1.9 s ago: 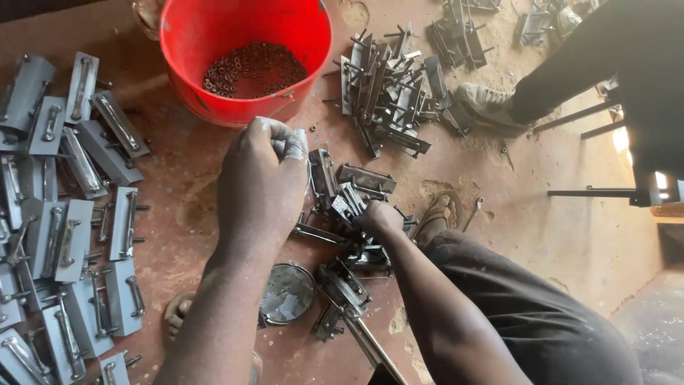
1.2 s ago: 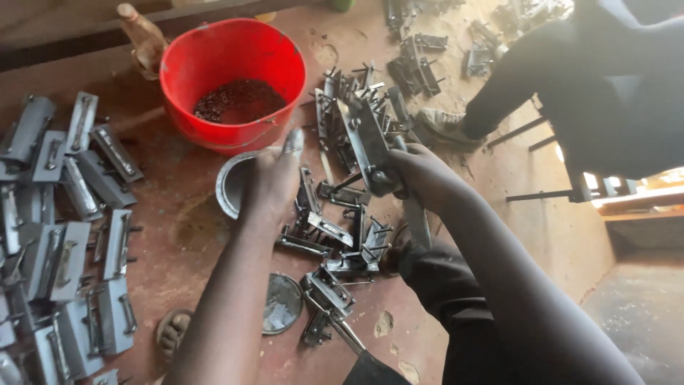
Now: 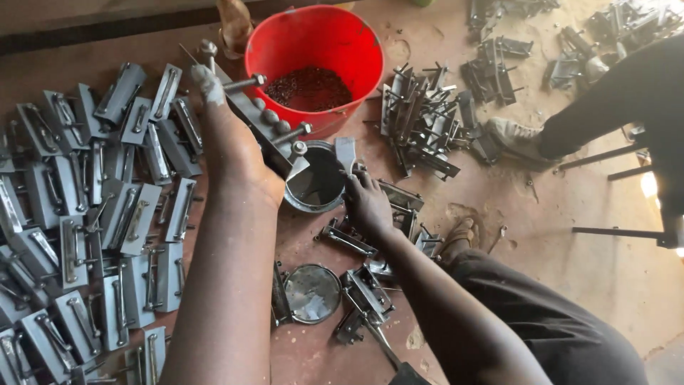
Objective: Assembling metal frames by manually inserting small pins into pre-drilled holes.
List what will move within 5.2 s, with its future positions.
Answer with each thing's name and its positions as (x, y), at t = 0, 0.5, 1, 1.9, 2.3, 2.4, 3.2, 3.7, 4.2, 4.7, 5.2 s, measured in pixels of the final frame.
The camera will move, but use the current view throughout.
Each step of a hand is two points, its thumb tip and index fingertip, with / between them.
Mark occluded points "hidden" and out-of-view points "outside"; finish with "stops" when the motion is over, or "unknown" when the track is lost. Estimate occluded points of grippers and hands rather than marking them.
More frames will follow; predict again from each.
metal bracket with bolts: (254, 115) (271, 119) (351, 145) (338, 144) (326, 144) (329, 143) (323, 141) (324, 139) (313, 136) stops
left hand: (200, 58)/(247, 94) (211, 48)/(262, 93) (343, 97)/(376, 134) (317, 91)/(357, 130) (296, 79)/(341, 118) (297, 76)/(343, 119) (293, 87)/(335, 124) (286, 72)/(336, 115) (273, 86)/(321, 115) (288, 79)/(333, 120) (282, 82)/(320, 107)
right hand: (346, 198)/(346, 176) (343, 206)/(346, 180) (392, 159)/(381, 174) (364, 144)/(364, 175) (361, 151)/(360, 166) (361, 168)/(358, 166) (361, 159)/(355, 165) (365, 145)/(355, 164) (363, 148)/(348, 145) (362, 148)/(355, 170) (356, 167)/(355, 160)

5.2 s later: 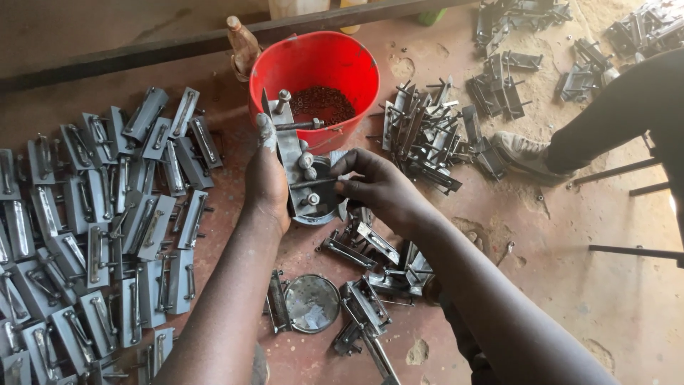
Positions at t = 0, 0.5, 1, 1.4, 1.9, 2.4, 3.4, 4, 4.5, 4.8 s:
left hand: (260, 108)/(299, 128) (270, 109)/(310, 138) (273, 135)/(307, 142) (275, 148)/(301, 152) (274, 138)/(301, 148) (278, 138)/(304, 153) (278, 142)/(308, 152) (276, 139)/(306, 153) (283, 144)/(311, 153) (282, 131)/(309, 154)
right hand: (332, 183)/(333, 176) (339, 166)/(334, 186) (343, 157)/(346, 176) (323, 207)/(313, 181) (314, 205)/(318, 193) (312, 208)/(311, 177) (309, 217)/(315, 182) (311, 207)/(309, 181) (316, 203)/(324, 194) (328, 204)/(317, 193)

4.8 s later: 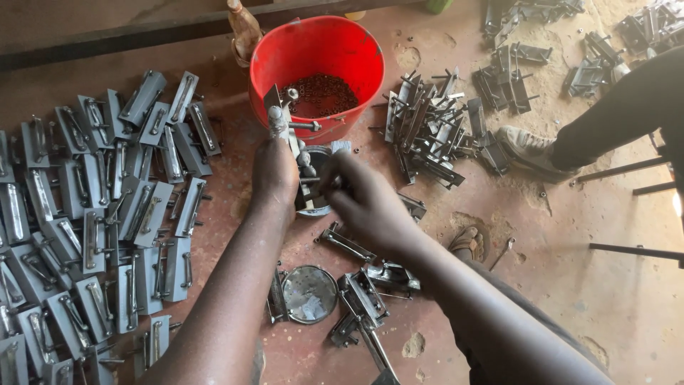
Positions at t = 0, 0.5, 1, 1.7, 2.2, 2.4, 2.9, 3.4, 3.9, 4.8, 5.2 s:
metal bracket with bolts: (295, 150) (329, 159) (331, 157) (332, 154) (331, 152) (330, 152) (330, 151) (329, 151) (326, 151) (287, 142) (332, 147)
left hand: (283, 118)/(310, 143) (315, 117)/(336, 160) (317, 117)/(341, 161) (333, 108)/(357, 148) (332, 111)/(355, 151) (331, 113)/(353, 153) (320, 96)/(341, 131) (333, 105)/(355, 146) (320, 94)/(339, 120) (278, 106)/(299, 144) (334, 148)/(330, 164)
right hand: (329, 195)/(318, 183) (375, 160)/(359, 149) (380, 152)/(367, 134) (375, 130)/(365, 147) (377, 123)/(365, 141) (375, 132)/(366, 124) (378, 129)/(363, 125) (378, 128)/(360, 133) (376, 132)/(357, 137) (372, 90)/(378, 90) (375, 110)/(359, 143)

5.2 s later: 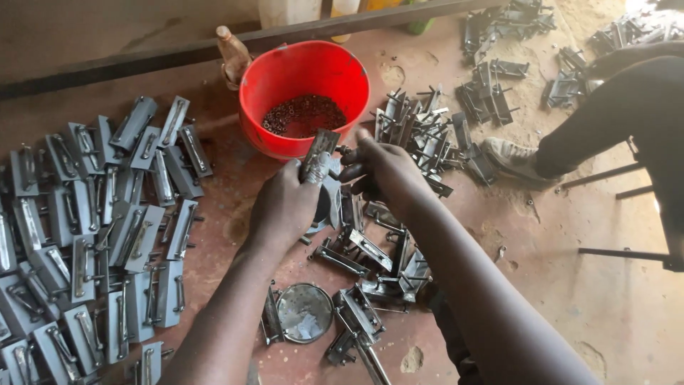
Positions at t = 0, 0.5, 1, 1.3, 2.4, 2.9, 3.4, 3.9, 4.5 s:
metal bracket with bolts: (320, 166) (322, 169) (322, 165) (323, 164) (325, 166) (325, 165) (324, 164) (321, 161) (317, 215)
left hand: (321, 168)/(319, 183) (324, 177)/(318, 185) (321, 173)/(316, 174) (320, 179)/(315, 173) (324, 177)/(316, 174) (323, 175)/(313, 177) (318, 179)/(311, 177) (323, 176)/(306, 170) (329, 180)/(300, 196)
right hand: (359, 130)/(346, 161) (342, 158)/(346, 150) (351, 141)/(350, 153) (350, 136)/(350, 149) (354, 140)/(348, 154) (360, 131)/(350, 145) (350, 143)/(350, 140) (355, 139)/(352, 154) (294, 227)/(312, 229)

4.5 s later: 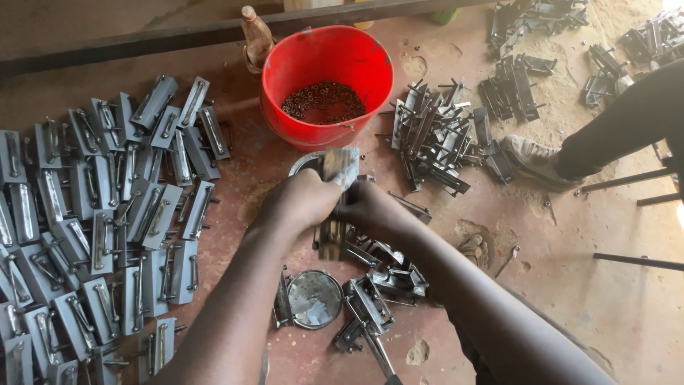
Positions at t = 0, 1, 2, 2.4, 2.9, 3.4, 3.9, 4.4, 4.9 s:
metal bracket with bolts: (336, 203) (304, 271) stops
metal bracket with bolts: (282, 301) hidden (316, 180) (369, 166) (360, 167) (350, 178) (354, 179) (350, 180) (348, 182)
left hand: (352, 168)/(320, 183) (224, 87)/(246, 109) (271, 85)/(292, 119) (321, 92)/(351, 126) (352, 109)/(328, 114) (353, 120)/(350, 121) (350, 120)/(331, 126) (358, 120)/(339, 124) (360, 123)/(339, 121)
right hand: (313, 214)/(330, 217) (298, 243)/(297, 240) (393, 149)/(384, 185) (357, 171)/(365, 160) (326, 184)/(338, 164) (373, 140)/(370, 154) (368, 153)/(365, 149) (374, 134)/(370, 144) (373, 136)/(369, 146)

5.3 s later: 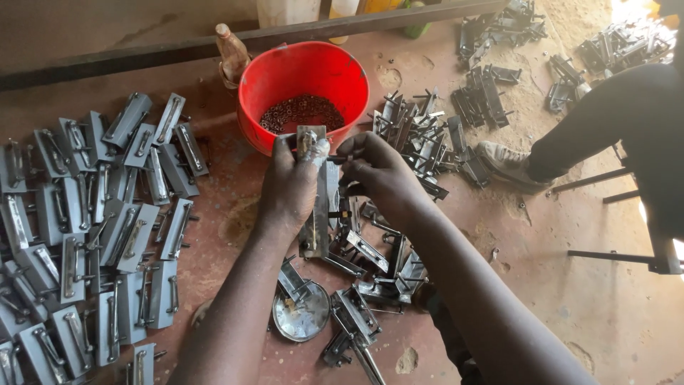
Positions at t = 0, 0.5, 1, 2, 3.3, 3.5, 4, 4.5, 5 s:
metal bracket with bolts: (317, 192) (313, 192) (316, 192) (318, 191) (317, 194) (313, 195) (313, 194) (287, 182) (288, 182)
left hand: (334, 134)/(315, 133) (330, 135)/(311, 132) (335, 131)/(317, 127) (341, 130)/(327, 125) (325, 133)/(338, 154) (320, 134)/(333, 149) (327, 131)/(338, 146) (269, 122)/(274, 139) (269, 125)/(269, 132)
right hand: (341, 155)/(340, 151) (343, 157)/(342, 152) (344, 155)/(346, 154) (350, 152)/(352, 153) (366, 133)/(355, 142) (363, 141)/(349, 130) (364, 138)/(355, 149) (305, 195)/(313, 177) (317, 196)/(315, 191)

